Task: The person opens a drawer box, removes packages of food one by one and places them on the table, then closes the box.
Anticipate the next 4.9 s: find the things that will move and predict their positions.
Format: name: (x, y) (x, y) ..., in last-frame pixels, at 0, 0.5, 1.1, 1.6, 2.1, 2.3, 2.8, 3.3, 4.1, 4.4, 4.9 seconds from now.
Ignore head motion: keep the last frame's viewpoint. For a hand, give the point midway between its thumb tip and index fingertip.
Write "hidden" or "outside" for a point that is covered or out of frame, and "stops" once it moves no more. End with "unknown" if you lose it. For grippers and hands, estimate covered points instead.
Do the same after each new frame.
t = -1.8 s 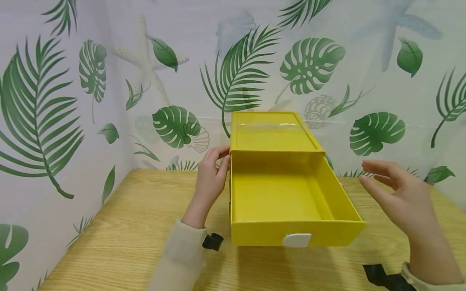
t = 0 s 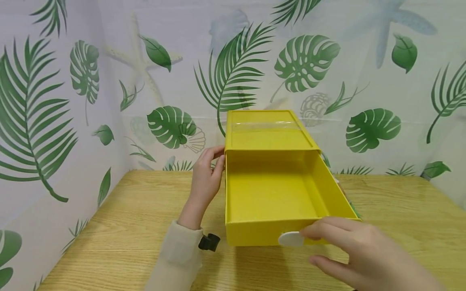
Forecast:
yellow drawer with white tab: (282, 204) (281, 199) (279, 191) (278, 189) (276, 185) (276, 182) (275, 176) (274, 173) (272, 169) (272, 167) (272, 164)
right hand: (303, 244) (299, 228) (294, 213) (292, 207) (289, 198) (287, 193) (285, 179) (284, 177) (279, 174) stops

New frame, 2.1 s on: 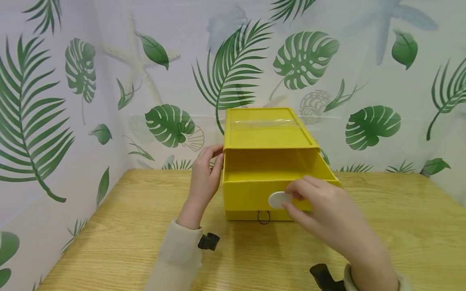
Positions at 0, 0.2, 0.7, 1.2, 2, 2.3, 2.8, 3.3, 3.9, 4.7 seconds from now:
yellow drawer with white tab: (275, 184) (275, 181) (274, 175) (273, 172) (271, 168) (271, 166) stops
right hand: (288, 197) (286, 192) (284, 178) (283, 176) (278, 173) (278, 173) (278, 174) (277, 176) (273, 185) (265, 203)

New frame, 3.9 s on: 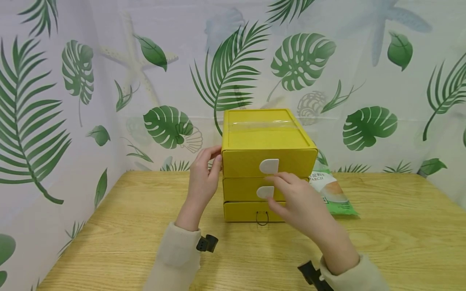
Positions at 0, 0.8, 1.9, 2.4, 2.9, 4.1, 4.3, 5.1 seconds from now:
right hand: (271, 186) (263, 204) (263, 212) (261, 201) (260, 205) (263, 192) stops

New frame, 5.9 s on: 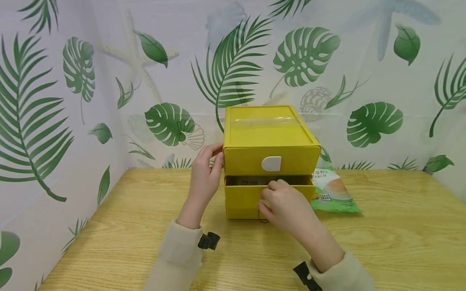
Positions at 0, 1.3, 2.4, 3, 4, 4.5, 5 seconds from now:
yellow drawer with white tab: (269, 193) (271, 200) (273, 210) (274, 211) (276, 218) (277, 220) (277, 222)
right hand: (267, 198) (271, 211) (277, 224) (277, 226) (280, 242) (282, 246) (283, 247)

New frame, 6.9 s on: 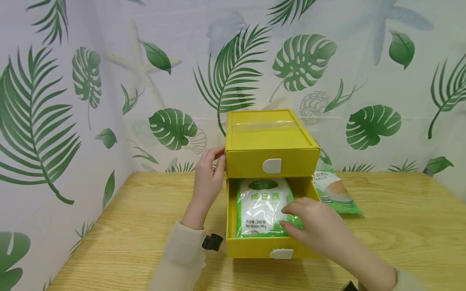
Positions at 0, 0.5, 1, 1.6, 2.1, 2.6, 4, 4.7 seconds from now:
right hand: (285, 213) (289, 206) (287, 213) (279, 213) (276, 214) (276, 211) (285, 195) (291, 193)

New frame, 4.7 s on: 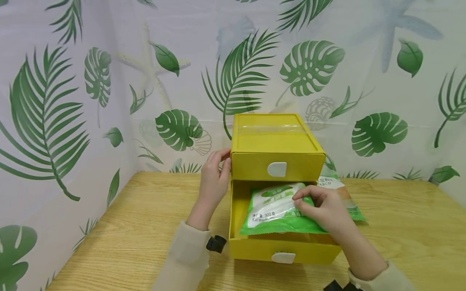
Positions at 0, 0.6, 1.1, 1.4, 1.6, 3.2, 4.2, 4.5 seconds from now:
green and white sugar bag: (281, 210) (287, 212) (304, 214) (315, 211) (324, 209) (414, 201) (389, 203) (385, 206)
right hand: (296, 197) (299, 196) (316, 192) (331, 187) (340, 186) (427, 177) (401, 179) (400, 185)

